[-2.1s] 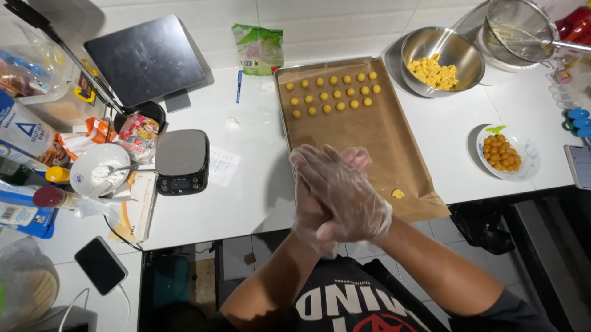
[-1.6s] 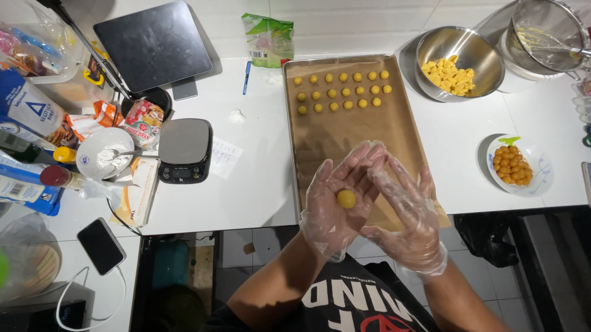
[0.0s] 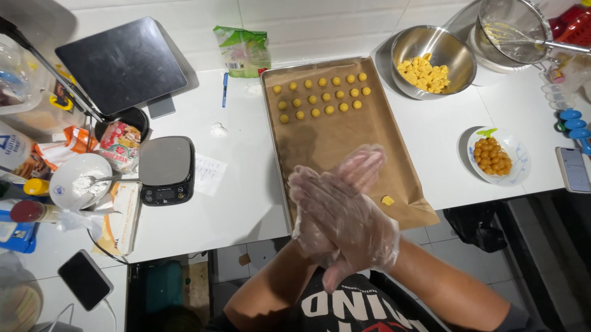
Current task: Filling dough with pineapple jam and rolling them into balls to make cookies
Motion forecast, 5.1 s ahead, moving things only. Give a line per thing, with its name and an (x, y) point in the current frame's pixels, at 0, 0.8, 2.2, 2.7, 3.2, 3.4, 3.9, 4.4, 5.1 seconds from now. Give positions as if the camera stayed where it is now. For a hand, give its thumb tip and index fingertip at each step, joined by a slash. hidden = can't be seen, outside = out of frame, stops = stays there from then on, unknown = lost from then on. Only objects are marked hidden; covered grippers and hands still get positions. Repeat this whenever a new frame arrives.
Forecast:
round yellow dough ball: hidden hidden hidden hidden hidden hidden hidden (326, 190) (343, 212)
left hand: (319, 204)/(363, 158) (306, 192)/(365, 171) (303, 191)/(365, 143) (321, 202)/(368, 143) (310, 140)/(369, 120) (317, 164)/(352, 131) (303, 161)/(331, 133) (321, 156)/(346, 146) (325, 163)/(374, 164)
right hand: (335, 289)/(304, 187) (332, 303)/(292, 203) (393, 258)/(387, 181) (321, 265)/(299, 173) (329, 235)/(306, 140) (335, 230)/(318, 137) (330, 241)/(303, 148) (389, 218)/(398, 164) (354, 227)/(346, 198)

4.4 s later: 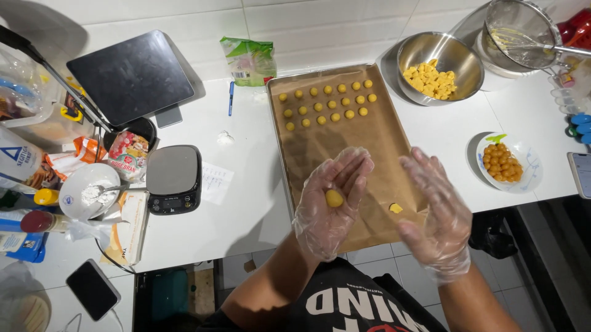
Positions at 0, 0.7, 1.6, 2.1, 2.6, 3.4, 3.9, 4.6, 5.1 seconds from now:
round yellow dough ball: (334, 197) (352, 220) (363, 220) (346, 214) (358, 227) (330, 222) (330, 208) (379, 163) (377, 170)
left hand: (329, 163)/(354, 153) (333, 171)/(382, 172) (332, 173)/(378, 166) (324, 169)/(368, 158) (337, 178)/(379, 167) (300, 191)/(334, 170) (293, 203)/(310, 162) (340, 148)/(373, 117) (344, 155)/(367, 122)
right hand: (399, 228)/(409, 174) (363, 236)/(355, 207) (360, 235)/(362, 213) (363, 233)/(388, 198) (353, 239)/(356, 222) (336, 235)/(353, 213) (327, 224)/(330, 192) (386, 180)/(392, 158) (386, 185)/(387, 173)

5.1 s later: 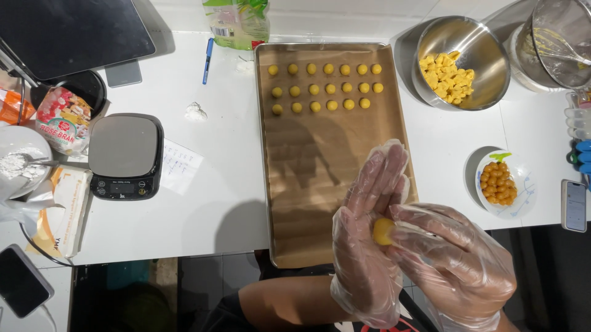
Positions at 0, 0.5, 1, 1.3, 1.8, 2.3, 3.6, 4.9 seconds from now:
round yellow dough ball: (383, 231) (367, 250) (357, 265) (365, 270) (348, 260) (330, 249) (340, 249) (362, 262)
left hand: (343, 209)/(380, 157) (329, 231)/(371, 171) (322, 238)/(364, 185) (326, 227)/(382, 187) (321, 320)/(335, 241) (295, 190)/(369, 172) (317, 186)/(378, 170) (330, 183)/(403, 199)
right hand: (389, 249)/(394, 234) (385, 253)/(387, 246) (371, 264)/(372, 264) outside/(412, 223) (419, 263)/(395, 201) outside/(321, 226) (346, 260)/(340, 245) (358, 281)/(345, 263)

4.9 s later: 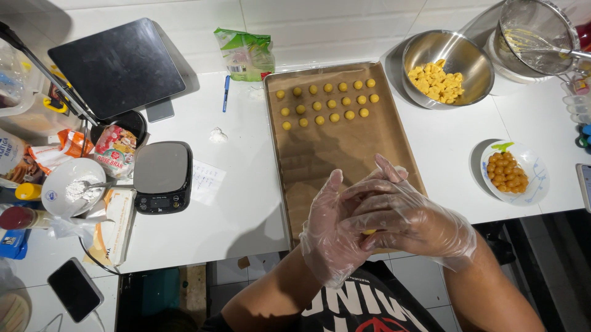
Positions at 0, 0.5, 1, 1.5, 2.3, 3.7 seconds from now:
round yellow dough ball: (368, 230) (356, 215) (349, 206) (364, 184) hidden (377, 113)
left hand: (334, 169)/(397, 172) (330, 175)/(366, 160) (321, 172)/(357, 149) (337, 168)/(361, 152) (283, 208)/(298, 192) (274, 217)/(290, 202)
right hand: (365, 244)/(352, 229) (365, 231)/(366, 203) (353, 221)/(339, 189) (363, 192)/(351, 180) (378, 115)/(369, 109) (379, 121)/(383, 98)

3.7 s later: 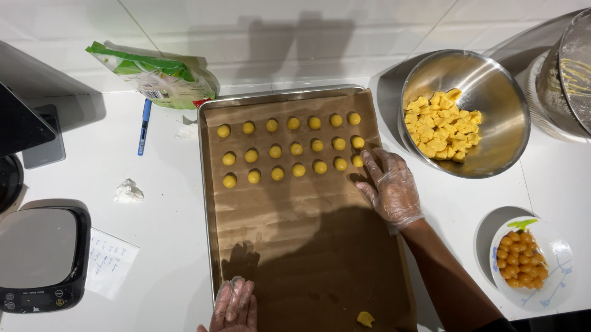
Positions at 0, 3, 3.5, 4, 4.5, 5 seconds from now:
right hand: (357, 182)/(364, 152) (463, 128)/(445, 116) (417, 123)/(419, 107) (487, 166)/(476, 147) outside outside

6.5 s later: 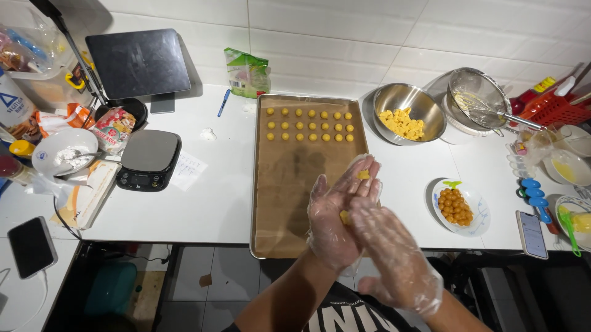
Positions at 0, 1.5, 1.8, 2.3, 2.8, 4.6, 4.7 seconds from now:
larger yellow dough piece: (345, 217) (361, 220) (360, 226) (356, 230) (360, 229) (370, 220) (375, 219)
small yellow dough scrap: (364, 174) (378, 182) (379, 185) (375, 186) (381, 184) (361, 188) (366, 187)
left hand: (323, 174)/(367, 161) (344, 184)/(381, 163) (345, 185)/(381, 167) (339, 187)/(378, 168) (341, 183)/(384, 167) (349, 196)/(360, 175) (353, 194)/(366, 173)
right hand: (359, 288)/(356, 213) (358, 235)/(344, 211) (357, 228)/(347, 216) (357, 219)/(347, 217) (366, 218)/(344, 207) (484, 216)/(481, 213) (482, 216)/(479, 209)

